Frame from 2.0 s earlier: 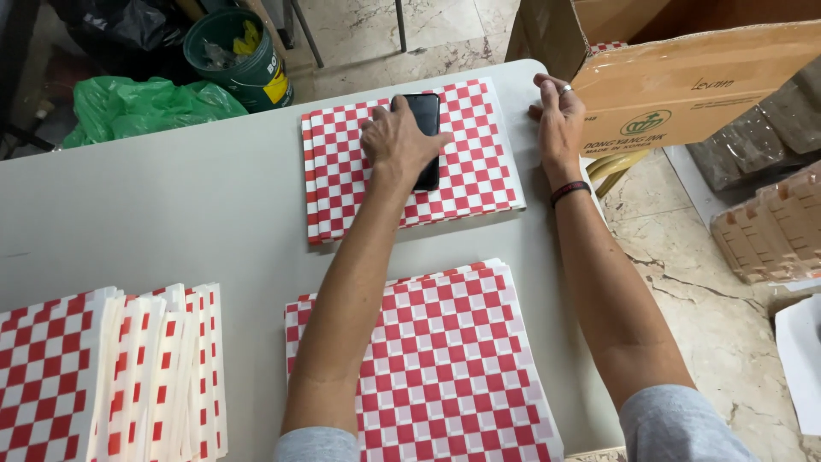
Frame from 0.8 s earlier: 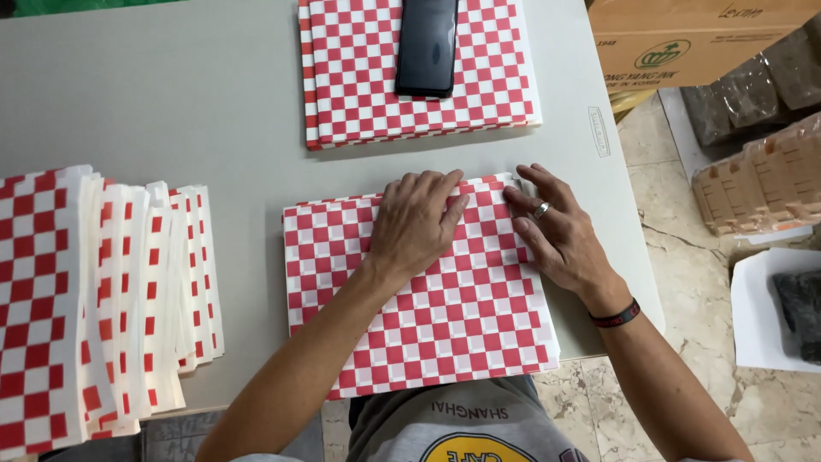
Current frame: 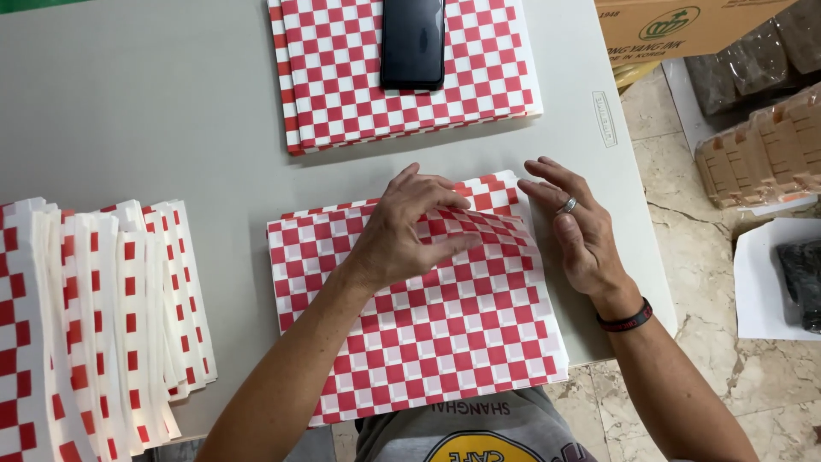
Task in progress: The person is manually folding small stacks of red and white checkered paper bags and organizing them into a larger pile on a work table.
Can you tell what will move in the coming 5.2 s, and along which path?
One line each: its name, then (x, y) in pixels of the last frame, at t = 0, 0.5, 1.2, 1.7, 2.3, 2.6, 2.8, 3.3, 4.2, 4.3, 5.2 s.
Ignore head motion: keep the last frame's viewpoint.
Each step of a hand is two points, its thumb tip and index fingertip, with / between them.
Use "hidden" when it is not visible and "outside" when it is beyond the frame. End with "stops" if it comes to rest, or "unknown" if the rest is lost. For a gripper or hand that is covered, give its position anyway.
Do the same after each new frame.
left hand: (477, 243)/(466, 210) (453, 229)/(453, 224) (458, 225)/(437, 227) (451, 199)/(432, 236) (458, 220)/(451, 214) (455, 216)/(457, 190) (456, 214)/(459, 182) (451, 210)/(453, 175) (453, 220)/(449, 184) (454, 214)/(449, 177) (441, 195)/(434, 225)
right hand: (564, 215)/(523, 181) (559, 216)/(519, 184) (539, 232)/(502, 199) (541, 222)/(506, 195) (537, 233)/(503, 195) (531, 234)/(496, 205) (526, 238)/(494, 210) (581, 236)/(542, 175) (569, 228)/(532, 172) (564, 225)/(524, 181) (549, 222)/(514, 187)

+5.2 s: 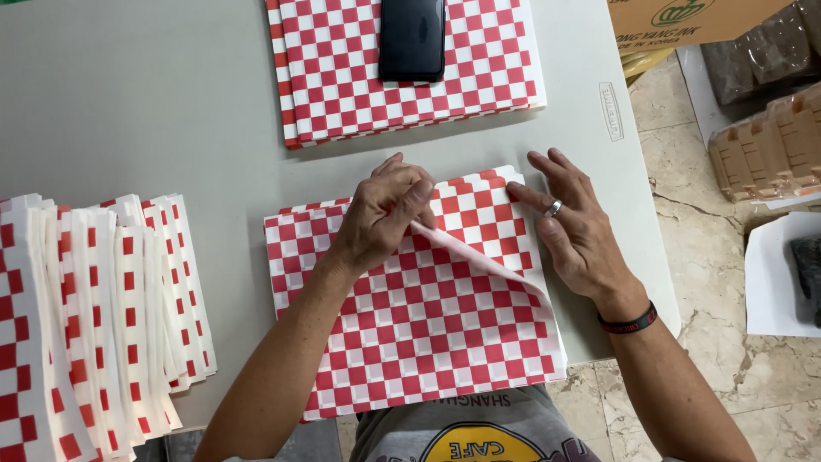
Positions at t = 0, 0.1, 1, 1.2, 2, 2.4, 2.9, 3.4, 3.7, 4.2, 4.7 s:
left hand: (437, 192)/(431, 222) (451, 200)/(434, 238) (459, 210)/(435, 227) (457, 214)/(440, 216) (456, 212)/(440, 212) (459, 209)/(435, 230) (441, 195)/(436, 195) (455, 212)/(433, 229) (455, 213)/(432, 226) (451, 218)/(457, 182) (429, 221)/(446, 222)
right hand: (547, 220)/(513, 184) (541, 221)/(508, 186) (528, 227)/(497, 194) (545, 227)/(512, 180) (545, 229)/(514, 179) (536, 223)/(503, 191) (548, 223)/(518, 175) (537, 222)/(504, 188) (535, 230)/(499, 195) (511, 237)/(513, 204) (560, 210)/(524, 176)

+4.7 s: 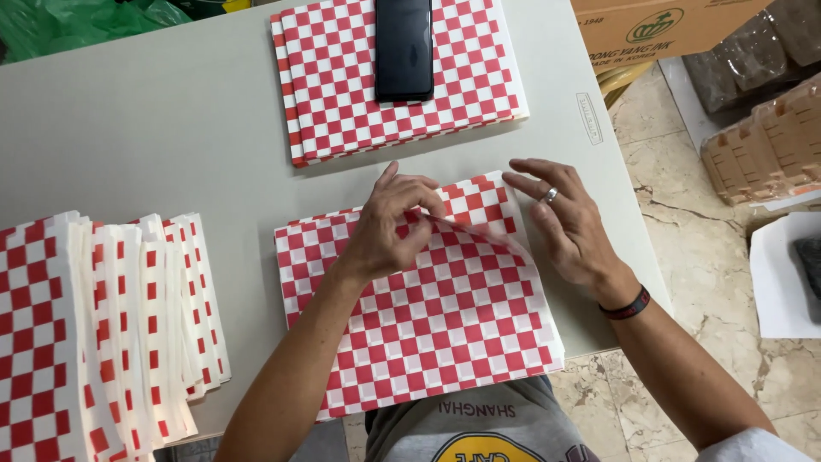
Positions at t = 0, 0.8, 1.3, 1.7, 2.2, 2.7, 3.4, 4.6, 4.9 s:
left hand: (426, 224)/(442, 223) (457, 233)/(439, 213) (457, 222)/(434, 229) (456, 228)/(436, 227) (457, 231)/(436, 230) (452, 234)/(438, 221) (457, 227)/(433, 229) (456, 225)/(440, 223) (441, 204)/(431, 231)
right hand: (542, 204)/(509, 177) (524, 236)/(497, 182) (511, 225)/(485, 196) (540, 216)/(505, 179) (509, 258)/(496, 235) (520, 269)/(506, 212) (512, 224)/(486, 191) (526, 233)/(497, 184) (535, 200)/(505, 163)

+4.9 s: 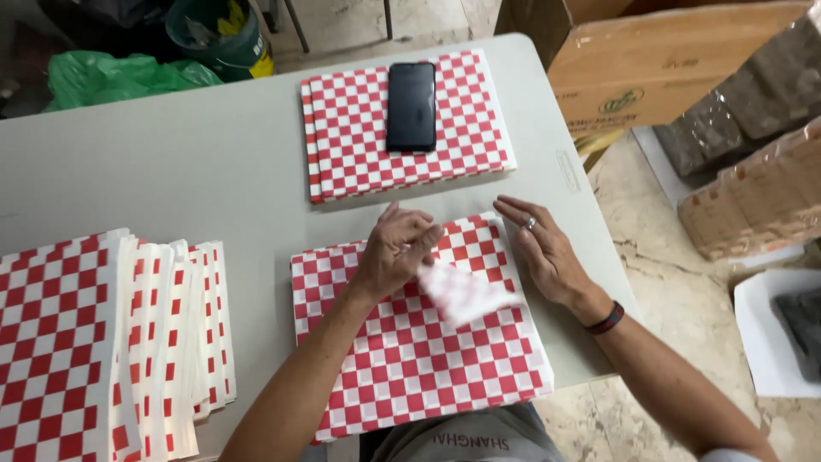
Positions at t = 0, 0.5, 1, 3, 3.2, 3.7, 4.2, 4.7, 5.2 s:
stack of red and white checkered paper bags: (418, 325) (417, 324) (416, 325) (404, 320) stops
left hand: (442, 234)/(432, 258) (458, 266)/(440, 263) (458, 268)/(446, 263) (451, 268)/(440, 263) (448, 260)/(437, 266) (444, 261)/(434, 265) (444, 259)/(434, 246) (448, 256)/(429, 264) (444, 255)/(437, 237)
right hand: (522, 231)/(496, 201) (518, 233)/(487, 212) (523, 232)/(494, 207) (631, 273)/(620, 240) (542, 254)/(535, 226) (503, 254)/(479, 229) (527, 253)/(496, 220) (507, 256)/(480, 235) (526, 252)/(494, 218)

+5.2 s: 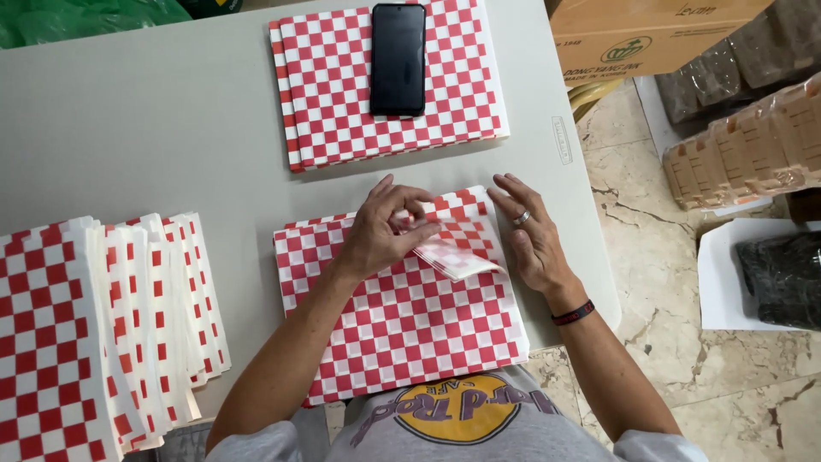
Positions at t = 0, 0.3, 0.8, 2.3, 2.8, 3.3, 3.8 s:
left hand: (436, 229)/(430, 210) (435, 218)/(421, 238) (438, 232)/(432, 222) (431, 228)/(439, 221) (432, 231)/(419, 242) (441, 240)/(445, 232) (431, 228)/(445, 194)
right hand: (519, 232)/(488, 193) (510, 226)/(479, 203) (512, 229)/(482, 196) (500, 223)/(485, 220) (483, 227)/(488, 231) (476, 231)/(485, 235) (472, 265)/(465, 240)

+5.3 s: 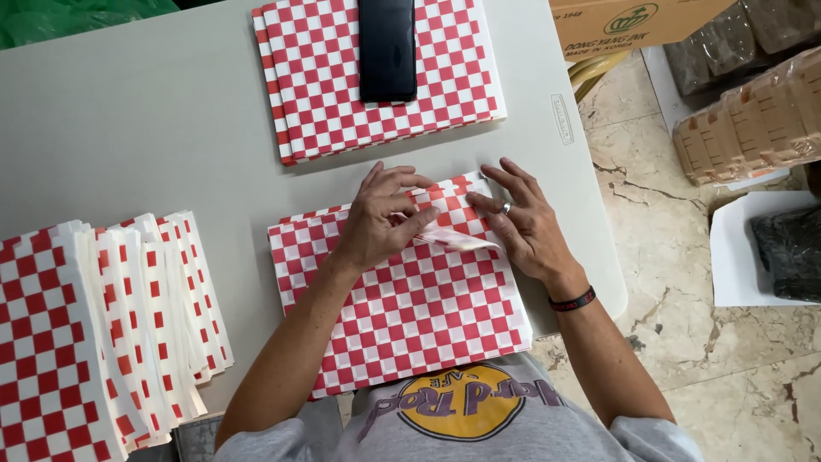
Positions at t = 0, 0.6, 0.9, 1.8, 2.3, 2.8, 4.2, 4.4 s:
right hand: (497, 216)/(470, 194) (499, 226)/(468, 195) (514, 219)/(480, 184) (508, 207)/(477, 186) (518, 204)/(483, 178) (498, 212)/(470, 193) (510, 207)/(475, 190) (501, 211)/(470, 193)

